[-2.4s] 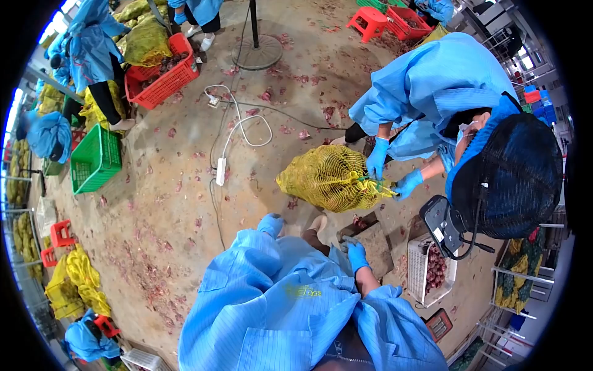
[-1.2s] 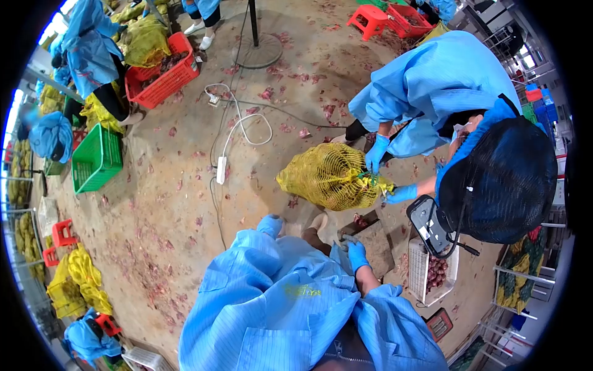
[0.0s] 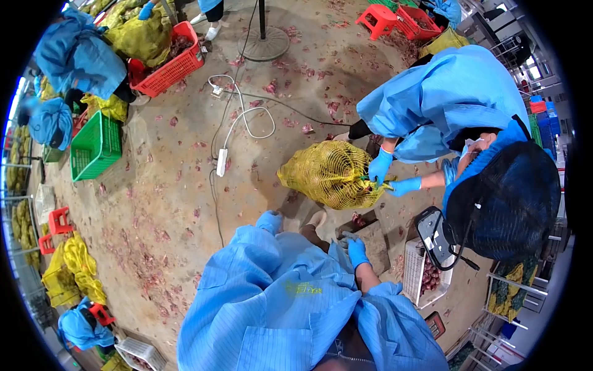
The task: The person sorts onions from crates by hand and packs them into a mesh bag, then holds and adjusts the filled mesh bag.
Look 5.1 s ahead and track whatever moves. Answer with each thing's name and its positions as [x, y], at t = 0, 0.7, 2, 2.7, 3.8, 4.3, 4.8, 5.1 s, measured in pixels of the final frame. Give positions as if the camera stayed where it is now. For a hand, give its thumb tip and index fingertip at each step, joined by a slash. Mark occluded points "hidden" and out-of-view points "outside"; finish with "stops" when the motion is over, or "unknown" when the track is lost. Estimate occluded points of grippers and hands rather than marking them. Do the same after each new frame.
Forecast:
left hand: [282, 215]/[279, 216] [280, 216]/[277, 214] [255, 221]/[253, 221] [235, 249]/[239, 251] [229, 256]/[239, 255] [240, 246]/[250, 247] [245, 233]/[255, 233] [244, 236]/[254, 238]
right hand: [347, 238]/[343, 233] [347, 239]/[342, 234] [334, 223]/[329, 219] [329, 199]/[325, 199] [358, 220]/[353, 220] [359, 224]/[355, 223] [366, 229]/[361, 226] [362, 229]/[357, 227]

